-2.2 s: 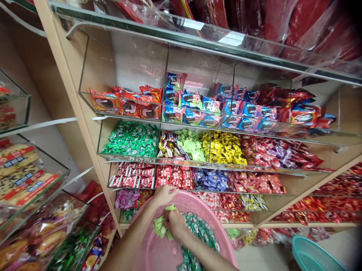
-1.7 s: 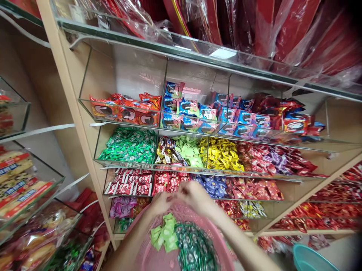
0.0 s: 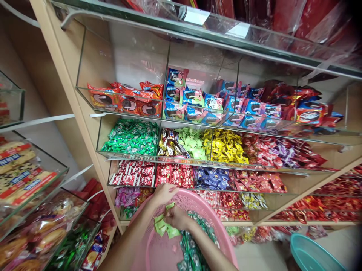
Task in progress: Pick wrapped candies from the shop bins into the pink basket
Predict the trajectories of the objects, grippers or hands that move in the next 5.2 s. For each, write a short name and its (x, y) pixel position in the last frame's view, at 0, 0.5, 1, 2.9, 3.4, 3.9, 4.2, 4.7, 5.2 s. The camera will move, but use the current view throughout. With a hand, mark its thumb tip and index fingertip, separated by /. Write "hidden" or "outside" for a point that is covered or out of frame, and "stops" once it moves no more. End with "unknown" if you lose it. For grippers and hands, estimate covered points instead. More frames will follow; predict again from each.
pink plastic basket: (182, 240) (182, 241) (182, 240) (181, 240) (182, 231) (182, 231) (183, 237) (182, 238) (182, 240)
light green wrapped candy: (163, 218) (165, 229) (164, 228) (150, 238) (157, 226) (157, 226) hidden hidden hidden
light green wrapped candy: hidden hidden hidden hidden hidden hidden (195, 150) (194, 151) (168, 221)
left hand: (179, 189)/(178, 189) (179, 189)/(178, 191) (179, 189)/(178, 191) (178, 189)/(174, 197) (179, 191)/(176, 195) (179, 190)/(178, 190) (178, 191)/(178, 190) (179, 190)/(178, 191) (178, 190)/(177, 193)
right hand: (168, 221)/(169, 226) (171, 236)/(169, 242) (170, 236)/(166, 240) (159, 230)/(156, 233) (176, 190)/(177, 197) (189, 153)/(198, 152) (193, 154)/(197, 153) (192, 153)/(198, 153) (172, 227)/(171, 220)

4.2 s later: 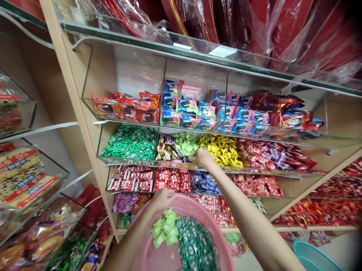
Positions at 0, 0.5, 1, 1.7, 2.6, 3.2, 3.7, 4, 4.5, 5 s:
pink plastic basket: (180, 243) (180, 243) (180, 246) (180, 238) (178, 236) (180, 242) (180, 246) (180, 239) (178, 234) (178, 233)
light green wrapped candy: (192, 155) (191, 156) (166, 227) hidden hidden hidden hidden hidden hidden hidden
light green wrapped candy: hidden hidden hidden hidden (191, 150) (189, 161) (165, 218) (167, 217) hidden hidden
right hand: (189, 159)/(194, 157) (189, 158)/(194, 157) (170, 232)/(169, 226) (176, 189)/(174, 187) (190, 151)/(192, 149) (190, 166)/(192, 165) (164, 222)/(164, 220) (166, 219)/(166, 218) (189, 153)/(190, 148) (190, 157)/(190, 154)

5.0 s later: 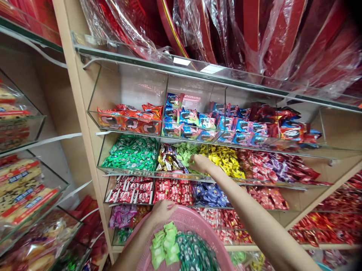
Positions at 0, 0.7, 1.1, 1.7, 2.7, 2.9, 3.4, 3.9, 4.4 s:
pink plastic basket: (179, 252) (181, 260) (182, 265) (181, 257) (180, 255) (180, 254) (179, 254) (181, 258) (181, 260)
light green wrapped candy: (192, 160) (181, 205) (167, 234) hidden hidden hidden hidden hidden hidden
light green wrapped candy: hidden hidden hidden hidden (192, 162) (192, 163) (194, 163) (179, 218) (176, 220)
right hand: (191, 167)/(192, 164) (186, 209)/(183, 206) (167, 249)/(164, 243) (179, 182)/(180, 185) (191, 163)/(192, 167) (192, 163)/(195, 166) (194, 163)/(195, 168) (186, 221)/(189, 226) (180, 222)/(183, 228)

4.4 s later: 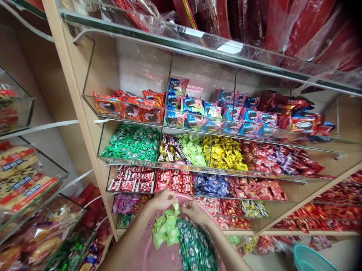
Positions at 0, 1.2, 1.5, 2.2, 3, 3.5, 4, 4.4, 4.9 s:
pink plastic basket: (181, 244) (182, 247) (181, 245) (180, 240) (179, 235) (180, 237) (181, 245) (181, 244) (181, 241)
light green wrapped candy: (176, 208) (169, 213) (165, 215) (170, 214) hidden hidden hidden hidden hidden
light green wrapped candy: hidden hidden hidden hidden (198, 150) (198, 154) (178, 206) (167, 214) hidden
left hand: (176, 200)/(174, 204) (181, 192)/(175, 200) (181, 193)/(175, 199) (181, 193)/(174, 200) (180, 194)/(174, 201) (180, 194)/(174, 201) (180, 190)/(176, 201) stops
right hand: (180, 210)/(183, 215) (173, 215)/(177, 219) (170, 215)/(173, 218) unknown

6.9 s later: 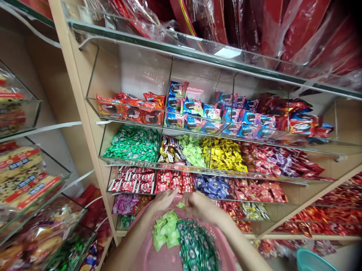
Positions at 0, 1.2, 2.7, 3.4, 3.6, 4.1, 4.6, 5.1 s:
pink plastic basket: (181, 245) (177, 235) (177, 231) (181, 240) (181, 242) (182, 245) (181, 242) (180, 238)
light green wrapped candy: (180, 205) (173, 213) hidden hidden hidden hidden hidden hidden
light green wrapped candy: hidden hidden (198, 157) (204, 154) (203, 155) (172, 223) hidden hidden
right hand: (185, 207)/(185, 208) (178, 211)/(176, 214) (197, 163)/(201, 168) (197, 157)/(200, 157) (194, 159)/(197, 158) (177, 227)/(175, 223) unknown

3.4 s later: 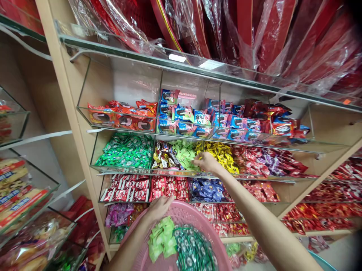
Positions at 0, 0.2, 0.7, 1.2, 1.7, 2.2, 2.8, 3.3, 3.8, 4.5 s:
pink plastic basket: (177, 249) (177, 250) (179, 255) (177, 251) (176, 247) (176, 248) (179, 255) (177, 257) (177, 256) hidden
light green wrapped candy: (197, 158) (196, 159) (168, 231) hidden hidden hidden hidden hidden hidden hidden
light green wrapped candy: hidden hidden hidden hidden (190, 159) (189, 159) (177, 200) (171, 227) (166, 224) hidden
left hand: (173, 195)/(169, 211) (174, 195)/(170, 212) (173, 196)/(170, 211) (172, 196)/(170, 210) (173, 196)/(169, 211) (176, 205)/(171, 208) (171, 195)/(172, 203) (171, 194)/(171, 206) (171, 193)/(171, 206) unknown
right hand: (191, 161)/(194, 162) (188, 164)/(190, 162) (173, 235)/(171, 231) unknown

